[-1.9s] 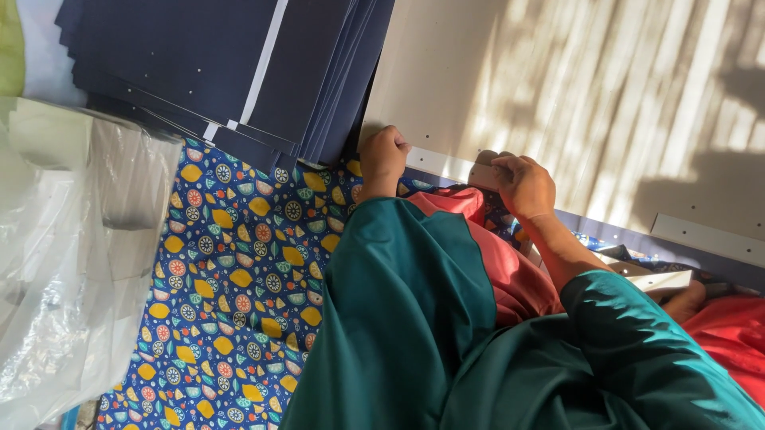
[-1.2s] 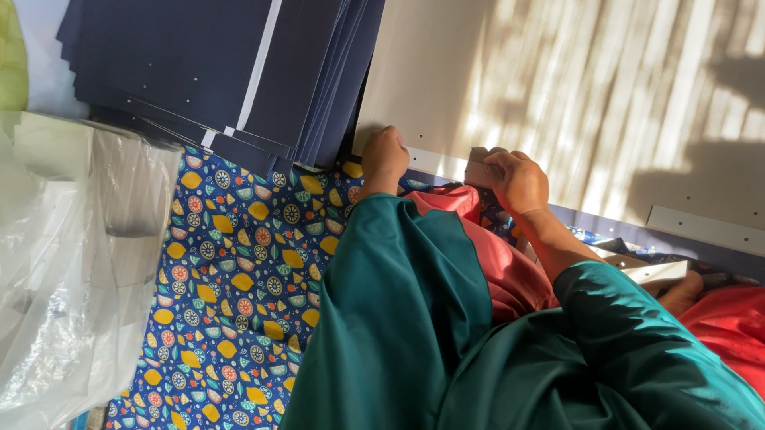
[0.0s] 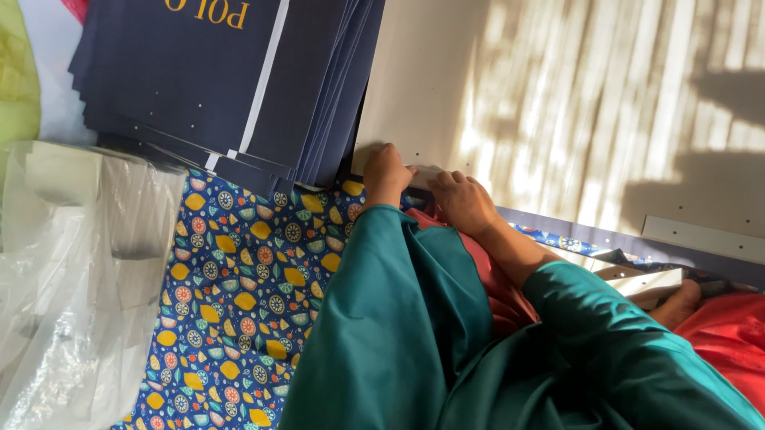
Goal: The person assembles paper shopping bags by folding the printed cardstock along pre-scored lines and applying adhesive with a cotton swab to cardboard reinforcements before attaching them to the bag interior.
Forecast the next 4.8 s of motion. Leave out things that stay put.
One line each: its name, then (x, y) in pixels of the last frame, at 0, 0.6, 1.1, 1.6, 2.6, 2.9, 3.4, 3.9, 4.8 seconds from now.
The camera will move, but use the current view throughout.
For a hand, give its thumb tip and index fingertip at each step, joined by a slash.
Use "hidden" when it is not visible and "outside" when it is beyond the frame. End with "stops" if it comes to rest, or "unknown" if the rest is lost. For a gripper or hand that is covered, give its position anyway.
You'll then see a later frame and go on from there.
navy POLO paper bag sheet with beige inside: (588, 93) (588, 93) (588, 93) (588, 93) (666, 101) (736, 83) outside (689, 65) (665, 52)
cardboard reinforcement strip: (428, 177) (437, 181) (432, 182) (444, 188) (451, 186) (489, 121) outside outside outside
left hand: (412, 165)/(397, 162) (427, 167)/(395, 158) (426, 175)/(391, 163) (435, 179)/(390, 160) (616, 236)/(599, 204) (630, 193)/(611, 167) (691, 276)/(729, 221) (537, 181)/(510, 176) (496, 164)/(469, 126)
right hand: (438, 199)/(438, 191) (455, 204)/(457, 196) (442, 206)/(438, 185) (725, 191)/(719, 186) outside outside (723, 306)/(719, 305) (644, 272)/(683, 226) (645, 214)/(670, 171)

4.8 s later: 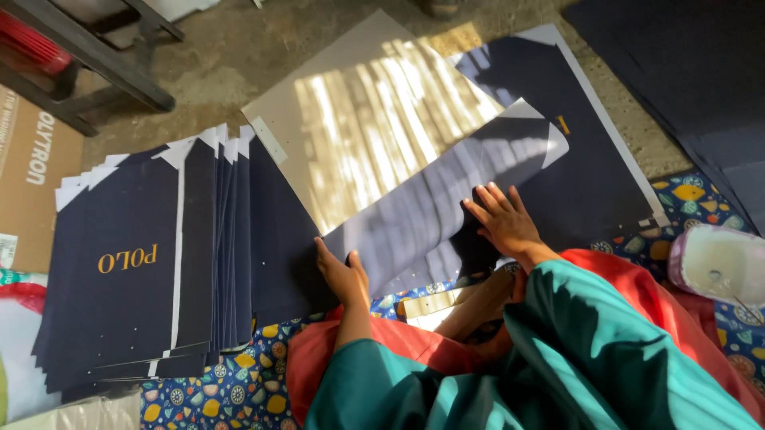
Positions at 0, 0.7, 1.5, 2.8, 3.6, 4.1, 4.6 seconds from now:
navy POLO paper bag sheet with beige inside: (400, 149) (399, 158) (398, 158) (422, 162) (421, 160) (414, 164) (415, 166)
left hand: (353, 256)/(317, 242) (412, 271)/(408, 243) (414, 272)/(407, 246) (404, 261)/(392, 242) (403, 261)/(392, 239) stops
right hand: (479, 236)/(465, 203) (476, 230)/(461, 201) (472, 237)/(459, 213) (472, 248)/(464, 220) (434, 245)/(447, 211) (479, 225)/(493, 190) (570, 190)/(590, 159)

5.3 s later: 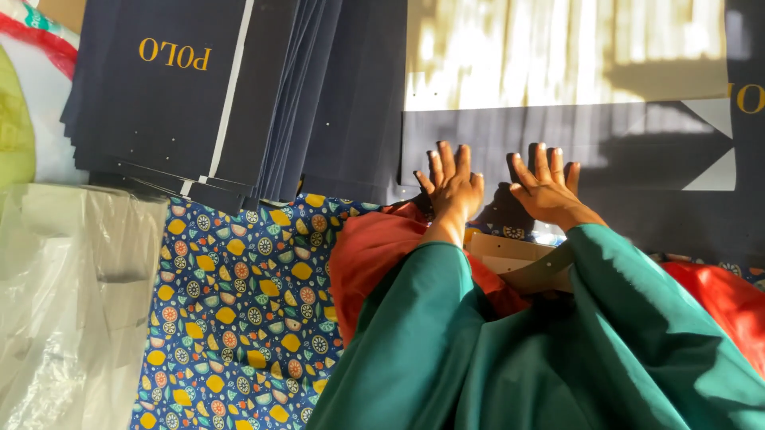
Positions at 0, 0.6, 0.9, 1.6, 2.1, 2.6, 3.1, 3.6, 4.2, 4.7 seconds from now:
navy POLO paper bag sheet with beige inside: (564, 60) (563, 61) (561, 58) (568, 59) (560, 54) (574, 46) (574, 59) (648, 62) (695, 64) (673, 80)
cardboard reinforcement strip: hidden hidden hidden hidden outside outside (394, 15) (462, 114) (500, 152) (520, 183)
left hand: (480, 176)/(466, 149) (473, 179)/(427, 145) (475, 180)/(428, 143) (480, 185)/(431, 143) (479, 188)/(431, 144) (493, 181)/(471, 180) (542, 238)/(526, 198) (484, 165)/(470, 150) (446, 140)/(425, 139) (463, 164)/(457, 154)
right hand: (510, 188)/(516, 157) (510, 186)/(518, 158) (494, 176)/(519, 142) (586, 173)/(628, 150) (658, 171)/(705, 159) (583, 196)/(588, 185) (587, 207)/(590, 189) outside (568, 174)/(607, 136) (573, 225)/(617, 171)

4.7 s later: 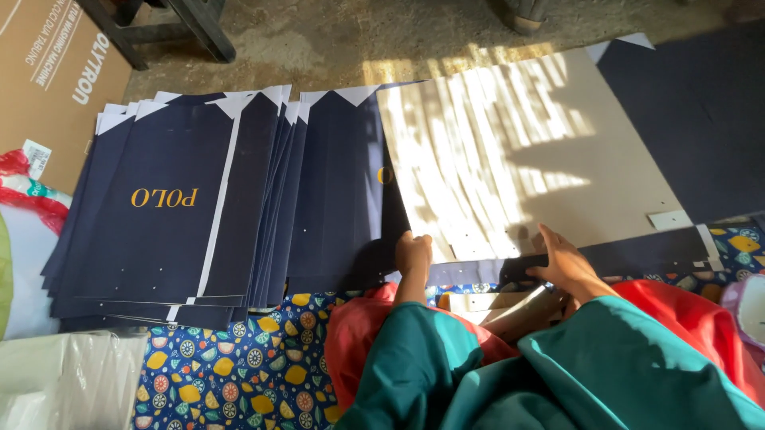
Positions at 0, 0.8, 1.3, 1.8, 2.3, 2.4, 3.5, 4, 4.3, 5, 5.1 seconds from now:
navy POLO paper bag sheet with beige inside: (550, 155) (455, 222) (481, 194) (477, 169) (480, 166) (482, 162) (476, 159) (470, 155) stops
left hand: (424, 242)/(418, 236) (534, 320)/(534, 294) (588, 239)/(580, 221) (468, 252)/(472, 221) (466, 251)/(470, 221) (468, 251)/(472, 221) (479, 237)/(468, 209) (478, 237)/(467, 206) stops
right hand: (526, 273)/(543, 224) (578, 274)/(548, 266) (592, 231)/(600, 234) (586, 219)/(595, 221) (597, 211)/(601, 208) (603, 207)/(606, 205) (521, 240)/(524, 207) (563, 215)/(580, 194) (601, 210)/(609, 199) (591, 207)/(591, 200) (591, 207)/(591, 200)

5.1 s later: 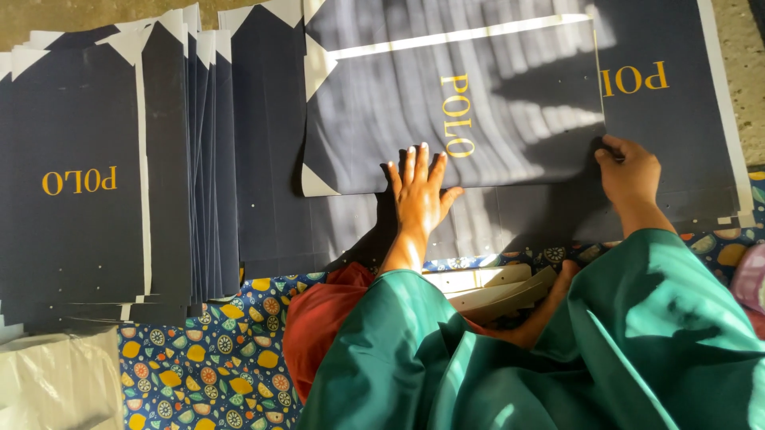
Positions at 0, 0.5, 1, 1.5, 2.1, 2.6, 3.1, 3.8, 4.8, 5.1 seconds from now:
navy POLO paper bag sheet with beige inside: (454, 84) (470, 83) (474, 80) (474, 88) (475, 88) (474, 89) (476, 90) (480, 95) (474, 107) (475, 97)
left hand: (460, 189)/(442, 154) (456, 188)/(461, 161) (455, 190)/(459, 159) (457, 194)/(462, 165) (464, 197)/(463, 167) (464, 197)/(463, 168) (434, 186)/(425, 159) (436, 192)/(411, 166) (439, 199)/(408, 171) (441, 198)/(410, 170)
right hand: (602, 151)/(604, 139) (629, 153)/(629, 140) (519, 193)/(524, 154) (514, 191)/(517, 163) (515, 197)/(519, 166) (504, 185)/(507, 159) (505, 184)/(508, 158) (515, 183)/(517, 155) (641, 174)/(684, 143) (549, 192)/(564, 152)

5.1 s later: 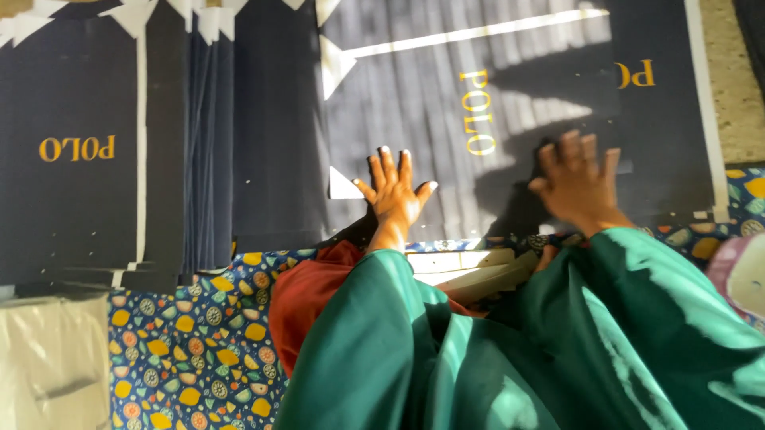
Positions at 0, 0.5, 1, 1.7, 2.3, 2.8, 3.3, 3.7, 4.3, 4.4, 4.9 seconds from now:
navy POLO paper bag sheet with beige inside: (469, 86) (476, 86) (477, 88) (470, 95) (463, 105) (447, 147) (376, 154) (212, 142) (115, 158) stops
left hand: (431, 182)/(404, 154) (393, 169)/(361, 157) (387, 170)/(356, 162) (404, 190)/(354, 161) (440, 208)/(414, 191) (348, 235)/(330, 198) (254, 256)/(233, 215) (285, 254)/(282, 253) (316, 256)/(302, 248) (315, 257)/(301, 248) (302, 261)/(303, 258)
right hand: (535, 182)/(551, 144) (439, 215)/(452, 175) (397, 231)/(410, 191) (583, 177)/(613, 152) (478, 224)/(485, 223) (582, 177)/(592, 183) (498, 182)/(492, 175) (304, 186)/(306, 163) (228, 214)/(234, 171) (258, 202)/(268, 160) (526, 215)/(545, 182)

